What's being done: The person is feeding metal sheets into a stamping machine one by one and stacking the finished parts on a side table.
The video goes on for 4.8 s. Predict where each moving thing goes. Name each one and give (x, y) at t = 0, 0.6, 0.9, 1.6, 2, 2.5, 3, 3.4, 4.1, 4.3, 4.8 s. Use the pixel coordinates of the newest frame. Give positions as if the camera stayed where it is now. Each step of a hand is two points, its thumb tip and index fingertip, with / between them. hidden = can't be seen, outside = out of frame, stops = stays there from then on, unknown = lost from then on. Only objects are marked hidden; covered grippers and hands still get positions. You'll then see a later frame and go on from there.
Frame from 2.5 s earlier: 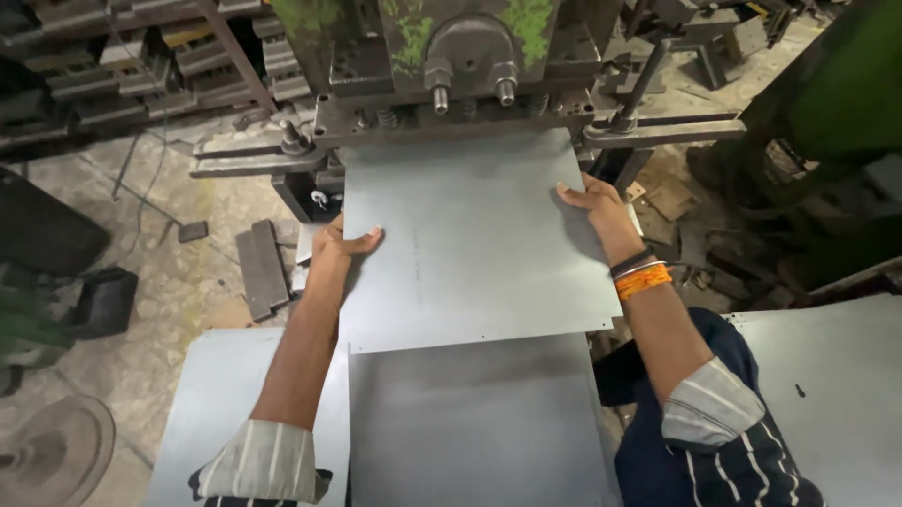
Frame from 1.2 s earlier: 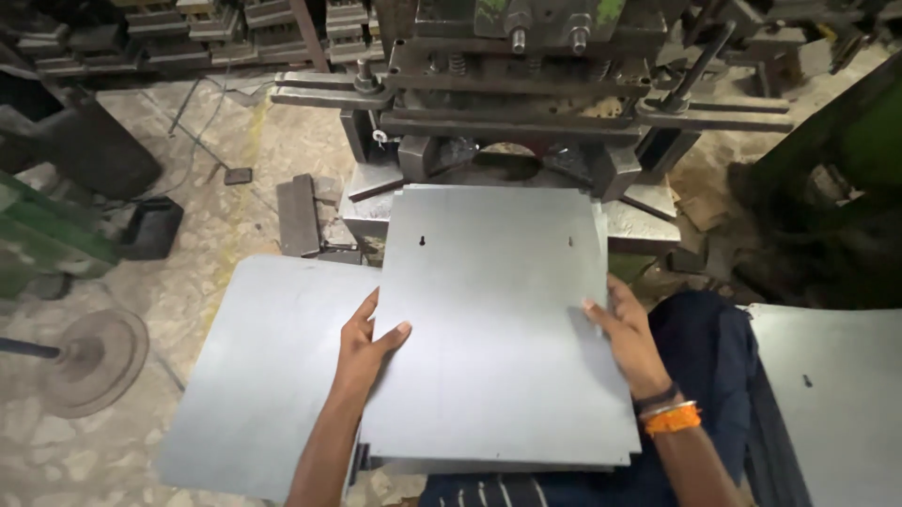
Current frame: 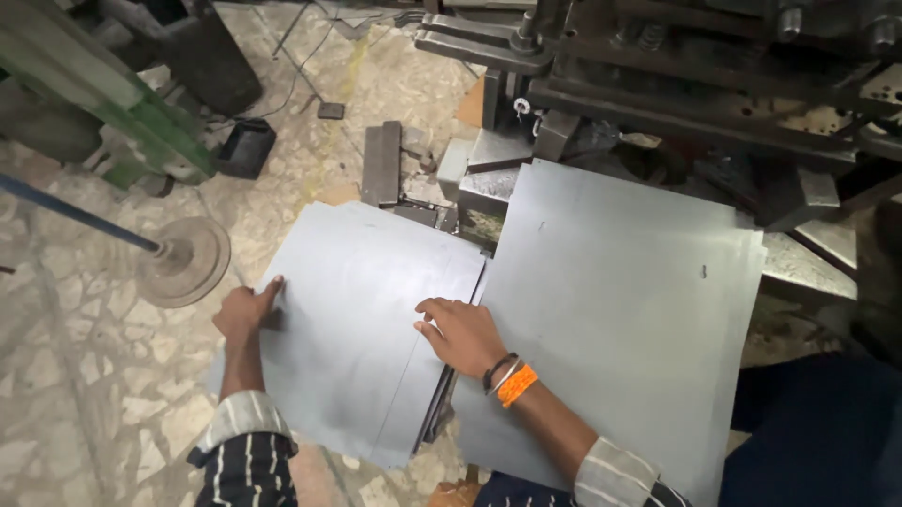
notched grey metal sheet: (364, 327) (408, 274) (581, 262) (661, 182) (656, 166) (661, 163) (648, 168) (645, 182) (591, 318) stops
notched grey metal sheet: hidden hidden (396, 277) (396, 277) (396, 277) (396, 277) (396, 277) (396, 277) (396, 277) (396, 277) (369, 330)
left hand: (277, 278)/(254, 300) (284, 234)/(285, 247) (450, 275)/(445, 233) (551, 162)/(533, 145) (553, 143)/(543, 128) (550, 141)/(542, 134) (543, 138)/(532, 131) (543, 161)/(526, 141) (436, 272)/(430, 252) (415, 256)/(410, 241) (292, 280)/(253, 306)
right hand: (422, 323)/(419, 312) (534, 290)/(517, 308) (690, 271)/(682, 246) (760, 176)/(760, 160) (761, 157)/(765, 148) (754, 152)/(760, 147) (744, 151)/(747, 146) (756, 174)/(766, 153) (668, 299)/(689, 263) (497, 287)/(493, 255) (409, 320)/(406, 292)

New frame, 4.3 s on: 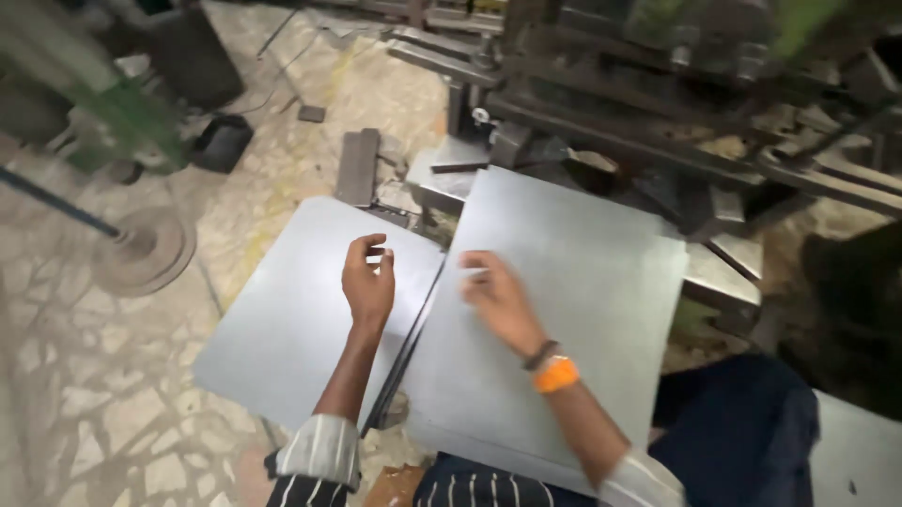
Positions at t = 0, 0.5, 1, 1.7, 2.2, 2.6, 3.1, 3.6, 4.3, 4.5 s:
notched grey metal sheet: (331, 313) (338, 328) (333, 283) (627, 240) (633, 187) (637, 189) (634, 176) (620, 183) (562, 308) (574, 342)
left hand: (388, 254)/(384, 239) (264, 273)/(221, 297) (217, 229)/(221, 262) (508, 223)/(492, 195) (534, 156)/(517, 142) (509, 154)/(497, 144) (519, 144)/(511, 137) (523, 147)/(512, 137) (467, 279)/(439, 244) (415, 260)/(403, 237)
right hand: (465, 289)/(463, 258) (377, 317)/(377, 289) (455, 302)/(447, 280) (691, 261)/(703, 246) (702, 186)/(703, 172) (714, 186)/(718, 173) (699, 178)/(704, 165) (707, 172)/(712, 168) (640, 315)/(677, 287) (571, 298)/(583, 268)

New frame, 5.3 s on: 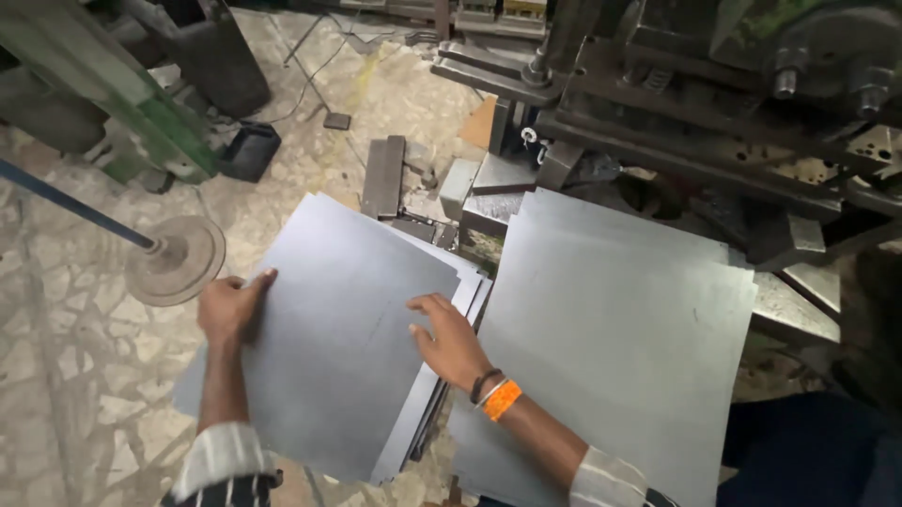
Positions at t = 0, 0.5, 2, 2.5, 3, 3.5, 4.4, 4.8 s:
notched grey metal sheet: (345, 335) (382, 304) (652, 218) (655, 215) (652, 218) (657, 232) (590, 358) (590, 358)
notched grey metal sheet: hidden hidden (379, 303) (379, 303) (379, 303) (379, 303) (379, 303) (310, 329)
left hand: (271, 276)/(253, 295) (269, 226)/(253, 259) (552, 190)/(539, 160) (550, 183)/(539, 158) (544, 183)/(535, 161) (544, 200)/(524, 182) (379, 276)/(338, 254) (219, 271)/(211, 299)
right hand: (415, 327)/(408, 305) (541, 228)/(526, 230) (736, 226)/(748, 211) (753, 233)/(766, 213) (758, 230)/(765, 208) (763, 244)/(783, 213) (472, 330)/(467, 300) (445, 344)/(437, 325)

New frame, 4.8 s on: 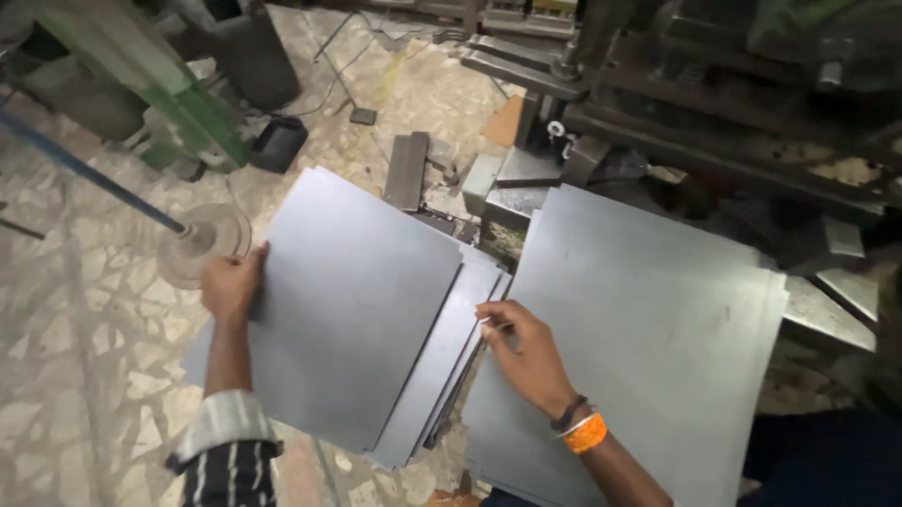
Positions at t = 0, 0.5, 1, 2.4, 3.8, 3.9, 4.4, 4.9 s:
notched grey metal sheet: (345, 310) (618, 294) (740, 280) (743, 225) (654, 357) (671, 399) stops
notched grey metal sheet: hidden (447, 325) (447, 325) (447, 325) (447, 325) (447, 325) (374, 345) (460, 303)
left hand: (262, 248)/(253, 274) (498, 262)/(496, 235) (608, 258)/(596, 228) (606, 184)/(596, 171) (528, 324)/(510, 274) (501, 297)/(487, 257) (326, 289)/(283, 301) (345, 227)/(349, 244)
right hand: (483, 330)/(476, 311) (730, 336)/(748, 322) (839, 296)/(839, 275) (833, 234)/(841, 222) (722, 372)/(752, 352) (730, 368)/(782, 336) (503, 359)/(494, 329) (554, 356)/(554, 332)

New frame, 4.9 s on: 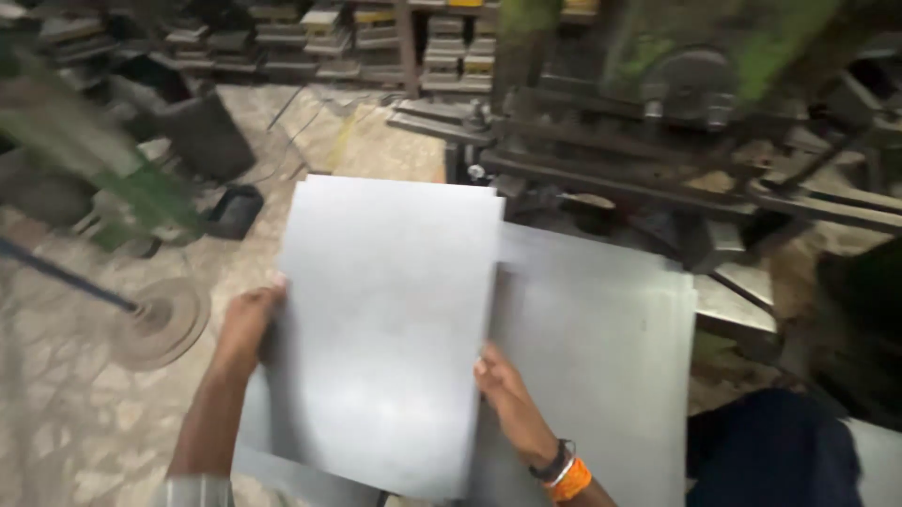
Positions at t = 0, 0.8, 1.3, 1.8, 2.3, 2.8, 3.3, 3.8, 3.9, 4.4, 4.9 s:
notched grey metal sheet: (383, 335) (609, 241) (596, 241) (591, 236) (554, 360) (543, 415) stops
notched grey metal sheet: hidden (365, 333) (365, 333) (365, 333) (365, 333) (365, 333) (299, 372) (516, 339) (564, 324) (604, 239) (604, 228)
left hand: (278, 285)/(286, 301) (514, 223)/(500, 214) (506, 214)/(496, 205) (509, 206)/(497, 195) (475, 353)/(460, 311) (363, 318)/(321, 299) (214, 324)/(196, 339) (363, 298)/(383, 292) (424, 328)/(436, 299) (512, 221)/(503, 207) (521, 205)/(510, 200)
right hand: (483, 370)/(487, 350) (704, 241)/(706, 224) (698, 231)/(707, 225) (695, 224)/(702, 211) (658, 383)/(675, 355) (443, 347)/(443, 326) (441, 365)/(432, 350) (624, 367)/(627, 326) (672, 356)/(673, 318) (692, 241)/(695, 222) (690, 226)/(696, 213)

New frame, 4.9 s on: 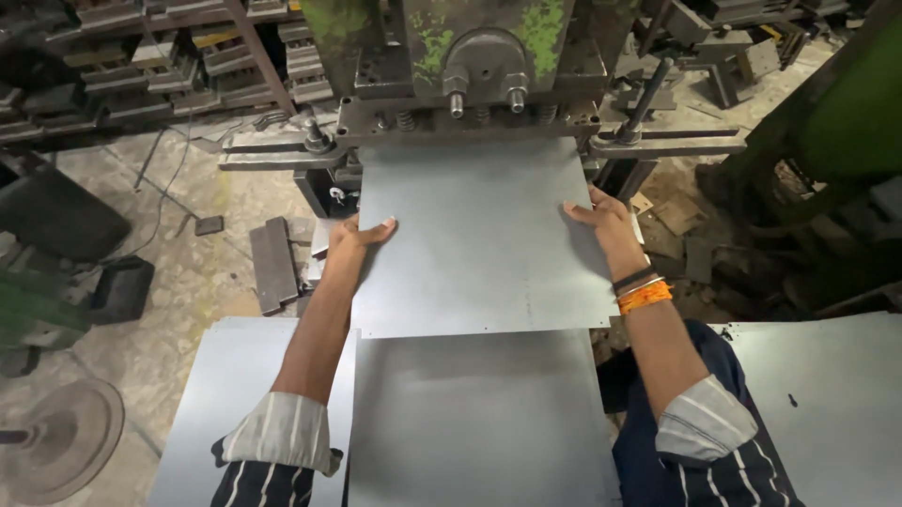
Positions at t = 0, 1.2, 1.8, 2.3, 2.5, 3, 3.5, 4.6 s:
notched grey metal sheet: (479, 230) (484, 256) (458, 386) stops
notched grey metal sheet: (261, 401) (261, 401) (261, 401) (261, 401) (289, 457) (279, 452) (189, 442) (487, 245)
left hand: (394, 224)/(385, 219) (385, 253)/(373, 243) (330, 375)/(306, 354) (208, 421)/(139, 457) (191, 425)/(170, 460) (224, 404)/(162, 425) (61, 412)/(52, 445) (390, 254)/(380, 245)
right hand: (566, 204)/(571, 188) (574, 236)/(580, 206) (538, 355)/(546, 320) (281, 453)/(275, 435) (288, 438)/(295, 408) (290, 439)/(309, 396) (289, 447)/(314, 379) (581, 234)/(583, 215)

